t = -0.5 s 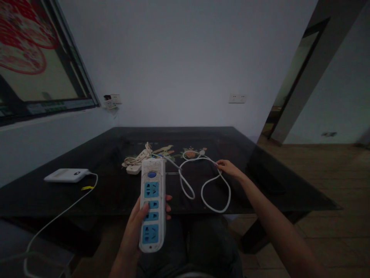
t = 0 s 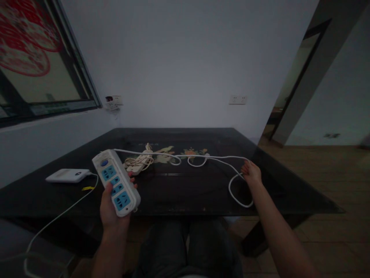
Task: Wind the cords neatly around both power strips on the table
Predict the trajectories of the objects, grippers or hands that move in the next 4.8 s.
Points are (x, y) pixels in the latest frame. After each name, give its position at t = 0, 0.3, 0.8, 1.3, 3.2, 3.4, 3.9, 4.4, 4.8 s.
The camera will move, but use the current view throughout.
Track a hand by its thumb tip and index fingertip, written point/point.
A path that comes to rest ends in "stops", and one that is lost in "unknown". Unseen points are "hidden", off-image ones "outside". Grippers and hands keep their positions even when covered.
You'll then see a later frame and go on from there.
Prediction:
white power strip with blue sockets and cord: (115, 184) (99, 183) (172, 190) (157, 194) (178, 248) (186, 245) (172, 191) (178, 200) (181, 200)
left hand: (113, 184)/(120, 173) (98, 183)/(105, 173) (167, 187)/(179, 181) (154, 190)/(169, 189) (159, 259)/(187, 242) (175, 262)/(193, 242) (174, 189)/(175, 185) (176, 220)/(181, 197) (178, 212)/(182, 202)
right hand: (243, 157)/(246, 162) (242, 161)/(243, 161) (201, 185)/(196, 174) (218, 199)/(214, 197) (193, 216)/(201, 224) (191, 195)/(199, 194) (185, 175)/(182, 181) (193, 181)/(193, 191) (195, 182)/(193, 190)

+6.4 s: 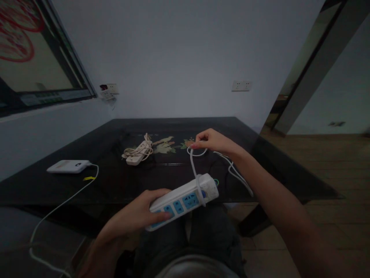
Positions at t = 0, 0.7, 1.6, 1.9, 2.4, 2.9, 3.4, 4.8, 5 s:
white power strip with blue sockets and cord: (182, 203) (168, 179) (158, 178) (165, 182) (172, 183) (141, 180) (150, 220) (156, 196) (153, 198)
left hand: (170, 216)/(177, 199) (165, 187)/(166, 182) (158, 187)/(161, 182) (164, 189)/(166, 185) (172, 191)/(172, 186) (141, 191)/(145, 183) (135, 227)/(153, 214) (153, 206)/(156, 199) (151, 207)/(153, 201)
right hand: (189, 146)/(200, 149) (180, 167)/(184, 175) (191, 173)/(199, 185) (192, 166)/(196, 177) (185, 171)/(182, 170) (209, 144)/(208, 147) (225, 133)/(224, 136) (269, 177)/(273, 179) (264, 159)/(266, 154)

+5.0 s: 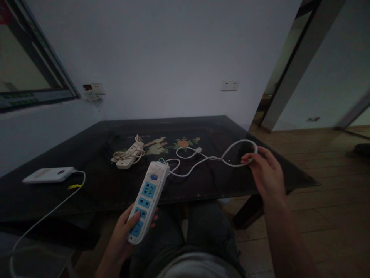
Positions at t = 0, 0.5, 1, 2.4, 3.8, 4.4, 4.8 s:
white power strip with blue sockets and cord: (146, 201) (145, 202) (149, 202) (160, 192) (142, 186) (175, 194) (171, 194)
left hand: (144, 210)/(146, 204) (142, 211)/(144, 203) (145, 209)/(149, 202) (159, 198)/(161, 193) (144, 191)/(143, 189) (173, 211)/(168, 196) (169, 208)/(164, 197)
right hand: (252, 155)/(254, 149) (169, 159)/(172, 157) (173, 172)/(170, 160) (173, 173)/(163, 170) (250, 201)/(245, 196) (211, 175)/(203, 164) (172, 212)/(166, 190)

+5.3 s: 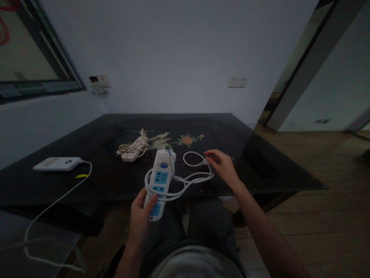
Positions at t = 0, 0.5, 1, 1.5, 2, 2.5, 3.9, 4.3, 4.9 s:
white power strip with blue sockets and cord: (160, 185) (139, 180) (139, 175) (166, 175) (165, 174) (168, 172) (129, 154) (149, 165) (153, 174)
left hand: (158, 193)/(156, 187) (137, 185)/(140, 182) (136, 180)/(141, 179) (163, 185)/(164, 177) (163, 182)/(164, 179) (166, 181)/(166, 175) (125, 161)/(132, 159) (147, 174)/(151, 170) (154, 187)/(153, 177)
right hand: (207, 159)/(204, 156) (217, 164)/(216, 168) (269, 171)/(264, 170) (194, 170)/(190, 164) (183, 185)/(174, 185) (189, 200)/(188, 191) unknown

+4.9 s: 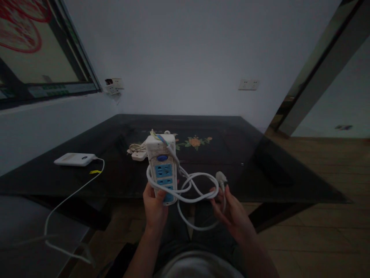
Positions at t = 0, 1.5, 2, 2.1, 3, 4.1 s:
white power strip with blue sockets and cord: (164, 174) (192, 189) (193, 188) (193, 188) (191, 183) (199, 195)
left hand: (165, 187)/(163, 178) (193, 203)/(191, 191) (186, 214)/(190, 191) (186, 207)/(191, 190) (187, 199)/(183, 185) (196, 208)/(199, 197)
right hand: (225, 184)/(212, 194) (208, 186)/(205, 176) (222, 180)/(215, 177) (221, 181)/(215, 176) (230, 192)/(227, 186) (186, 191)/(185, 188)

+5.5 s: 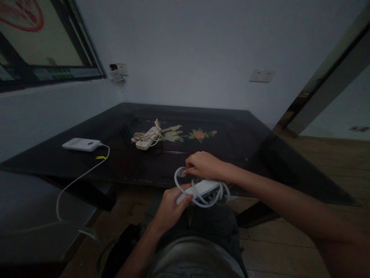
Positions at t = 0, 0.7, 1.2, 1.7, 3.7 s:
white power strip with blue sockets and cord: (201, 192) (205, 189) (196, 186) (180, 173) (170, 139)
left hand: (191, 193)/(195, 185) (190, 197)/(196, 187) (171, 186)/(183, 187) (156, 185)/(171, 181) (166, 138)/(166, 136)
right hand: (186, 172)/(190, 171) (195, 177)/(187, 180) (196, 173)/(196, 177) (205, 181)/(195, 174) (170, 157)/(171, 152)

